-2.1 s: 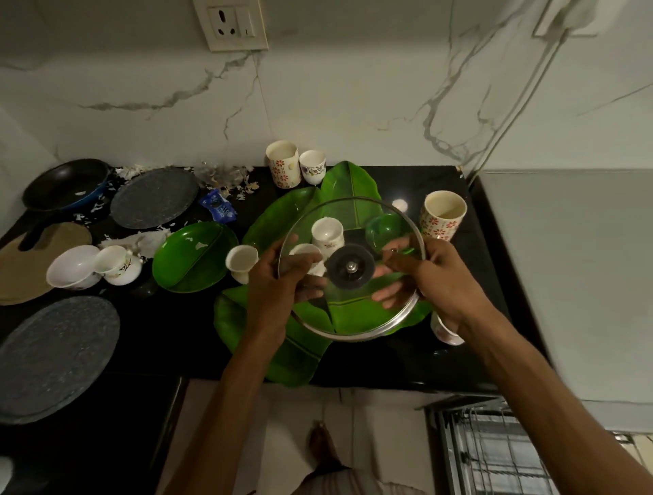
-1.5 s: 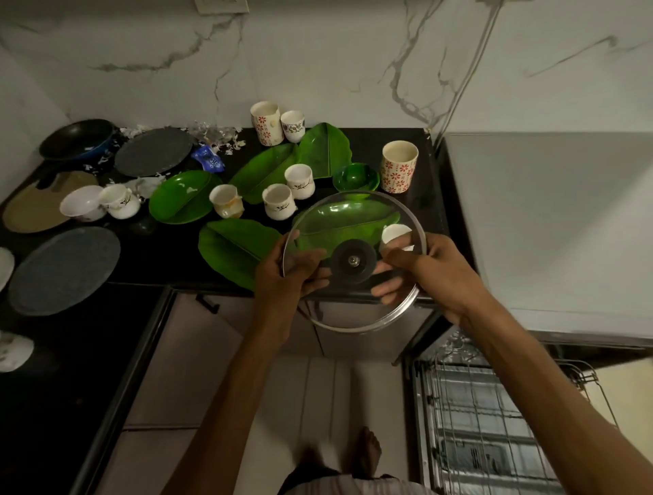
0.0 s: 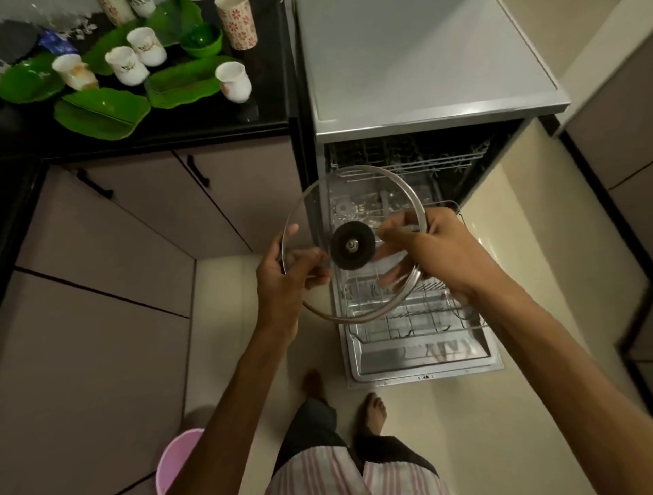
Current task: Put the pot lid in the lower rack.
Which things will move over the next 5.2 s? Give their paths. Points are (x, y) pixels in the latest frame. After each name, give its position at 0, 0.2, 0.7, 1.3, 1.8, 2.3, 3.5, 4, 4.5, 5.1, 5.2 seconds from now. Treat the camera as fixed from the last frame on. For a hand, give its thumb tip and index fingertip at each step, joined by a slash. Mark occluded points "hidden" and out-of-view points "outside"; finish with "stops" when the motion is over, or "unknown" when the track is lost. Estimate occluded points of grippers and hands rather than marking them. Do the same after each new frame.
glass pot lid with black knob: (352, 245) (377, 262) (435, 313) (488, 312) (468, 295) (466, 294) (457, 291) stops
left hand: (317, 250)/(297, 225) (346, 261)/(329, 238) (411, 312)/(409, 304) (482, 337)/(479, 337) (472, 321)/(478, 322) (466, 316)/(472, 319) (460, 302)/(460, 309) (462, 302)/(460, 308) (459, 308)/(461, 312) (450, 314)/(461, 317) (451, 314)/(460, 317)
right hand: (387, 232)/(379, 249) (412, 260)/(403, 265) (459, 313)/(455, 309) (498, 311)/(498, 310) (476, 298)/(478, 295) (470, 292)/(472, 289) (458, 286)/(459, 284) (458, 289)/(460, 280) (456, 285)/(457, 280) (456, 293)/(460, 278) (455, 293)/(460, 278)

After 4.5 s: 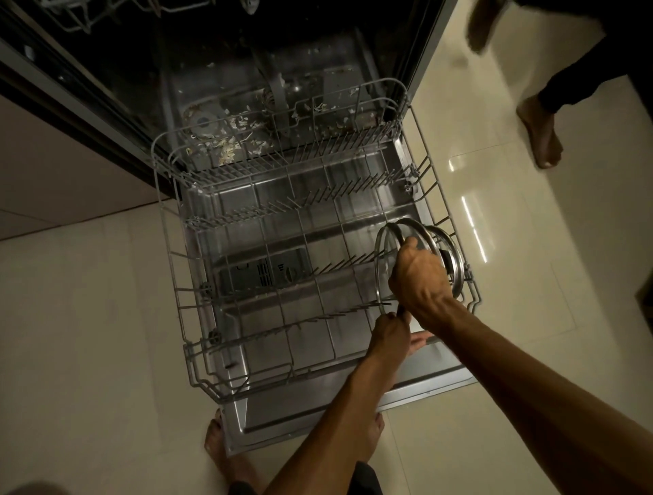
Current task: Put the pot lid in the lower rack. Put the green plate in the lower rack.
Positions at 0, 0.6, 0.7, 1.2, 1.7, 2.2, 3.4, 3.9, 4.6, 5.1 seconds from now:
left hand: (408, 314)/(412, 316) (390, 325)/(413, 328) (391, 325)/(410, 327) (367, 311)/(363, 311) (300, 317)/(282, 294) (114, 261)/(126, 231) unknown
right hand: (401, 261)/(405, 247) (400, 280)/(410, 245) (399, 281)/(409, 245) (398, 290)/(409, 256) (321, 298)/(334, 266) (102, 235)/(152, 182) unknown

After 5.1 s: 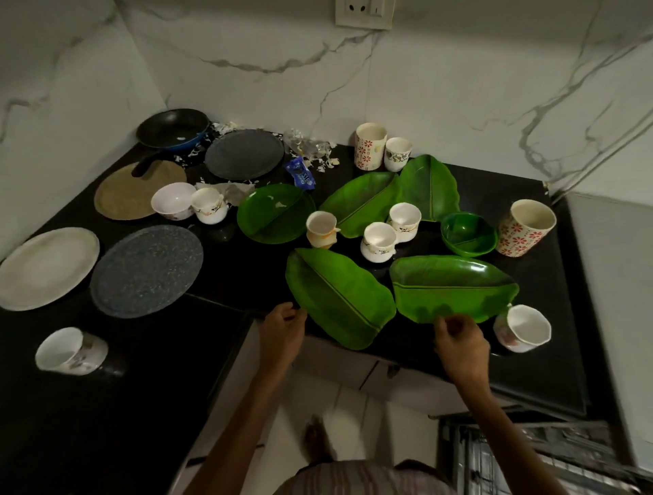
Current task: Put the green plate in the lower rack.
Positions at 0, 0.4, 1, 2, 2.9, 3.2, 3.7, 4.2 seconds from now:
green leaf-shaped plate: (340, 296) (341, 296) (334, 296) (331, 296) stops
green leaf-shaped plate: (452, 289) (454, 286) (452, 279) (354, 289) (334, 294) stops
green leaf-shaped plate: (359, 203) (359, 203) (359, 203) (359, 203) (359, 203) (358, 203) (361, 204) (366, 190)
left hand: (302, 310)/(293, 304) (316, 307)/(305, 302) (302, 307)/(291, 299) (293, 275)/(297, 264) (299, 284)/(295, 265) (292, 281)/(286, 262) stops
right hand: (439, 319)/(441, 326) (448, 310)/(464, 320) (449, 299)/(457, 304) (393, 280)/(389, 296) (389, 190)/(397, 189) (378, 201)/(387, 197) (386, 209)/(398, 199) (385, 167)/(396, 170)

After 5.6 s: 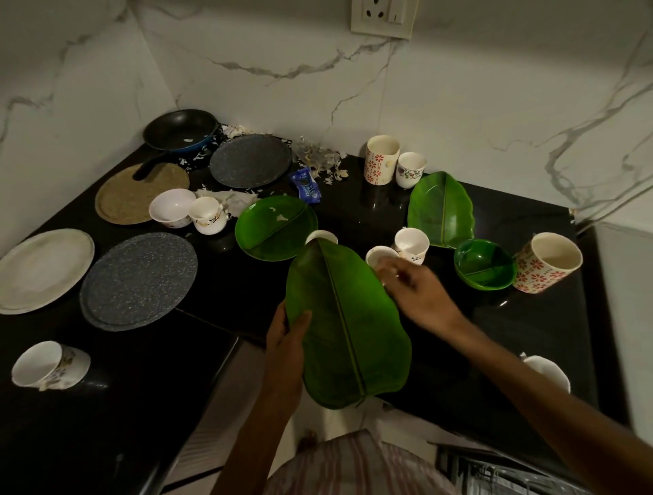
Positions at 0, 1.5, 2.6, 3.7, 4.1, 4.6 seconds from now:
green leaf-shaped plate: (345, 327) (352, 316) (358, 317) (351, 351) (379, 437) outside
green leaf-shaped plate: (347, 326) (353, 315) (359, 315) (345, 350) (371, 436) outside
green leaf-shaped plate: (348, 322) (355, 311) (358, 311) (335, 355) (367, 462) outside
green leaf-shaped plate: (442, 210) (465, 194) (359, 308) (328, 348) (354, 437) outside
left hand: (312, 312)/(305, 292) (313, 302)/(310, 284) (297, 289)/(319, 293) (332, 331)/(342, 323) (349, 410)/(366, 394) outside/(342, 477)
right hand: (380, 267)/(372, 268) (499, 196)/(496, 213) (383, 306)/(388, 267) (345, 360)/(355, 317) (372, 457)/(387, 428) outside

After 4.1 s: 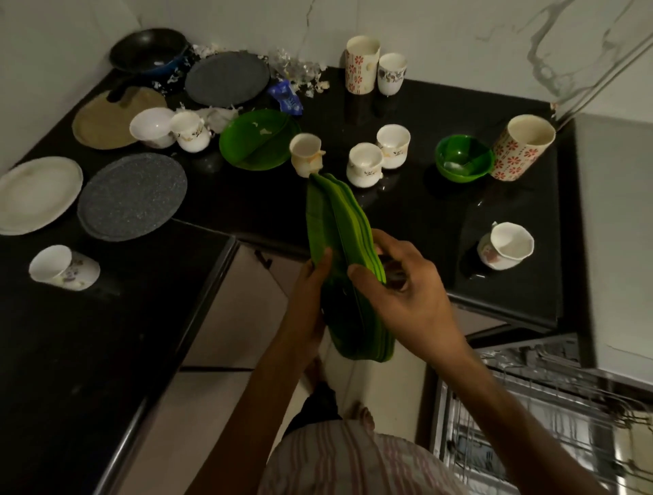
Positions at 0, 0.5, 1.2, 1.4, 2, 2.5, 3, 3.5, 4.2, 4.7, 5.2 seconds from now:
green leaf-shaped plate: (360, 267) (363, 348) (343, 475) outside outside outside outside outside outside outside outside
green leaf-shaped plate: (354, 267) (356, 344) (337, 466) outside outside outside outside outside outside outside outside
green leaf-shaped plate: (348, 267) (348, 344) (331, 464) outside outside outside outside outside outside outside outside
green leaf-shaped plate: (339, 267) (338, 343) (321, 461) (349, 494) outside outside outside outside outside outside outside
left hand: (335, 256)/(352, 254) (332, 335)/(334, 321) (323, 438)/(331, 429) (349, 466)/(354, 455) outside outside outside outside outside outside outside
right hand: (352, 269)/(363, 237) (358, 359)/(368, 316) outside/(348, 472) outside outside outside outside outside outside outside outside

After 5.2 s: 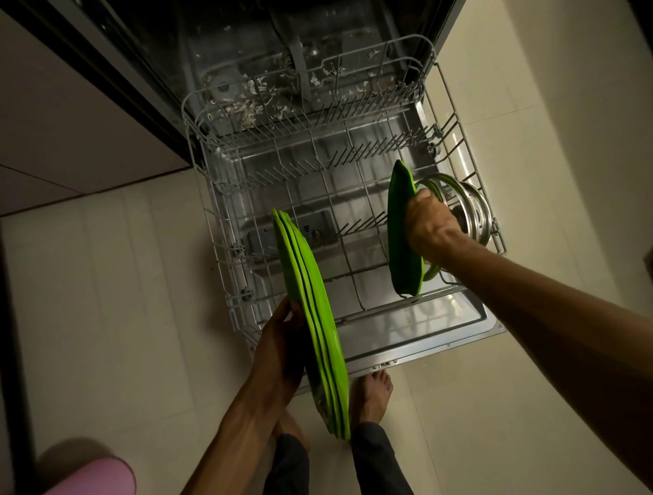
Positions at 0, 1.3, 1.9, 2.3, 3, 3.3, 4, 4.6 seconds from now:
green leaf-shaped plate: (404, 229) (377, 245) stops
green leaf-shaped plate: (320, 322) (329, 311) (324, 312) (329, 299) (421, 239) (407, 226) (390, 234) (397, 236)
green leaf-shaped plate: (312, 324) (324, 311) (318, 312) (319, 311) (309, 320) (309, 324) (309, 329) (322, 330)
green leaf-shaped plate: (304, 325) (311, 311) (308, 312) (307, 311) (298, 321) (298, 325) (298, 331) (310, 332)
left hand: (296, 305)/(320, 311) (300, 297)/(309, 286) (296, 299)/(308, 295) (302, 302)/(310, 293) (309, 314)/(309, 304) (297, 317)/(308, 308) (295, 321)/(305, 306) (304, 318)/(314, 308)
right hand: (416, 213)/(419, 207) (327, 308)/(311, 295) (315, 305)/(314, 292) (325, 314)/(327, 281) (429, 240)/(440, 215) (411, 237)/(427, 201) (398, 237)/(408, 212) (396, 243)/(402, 194)

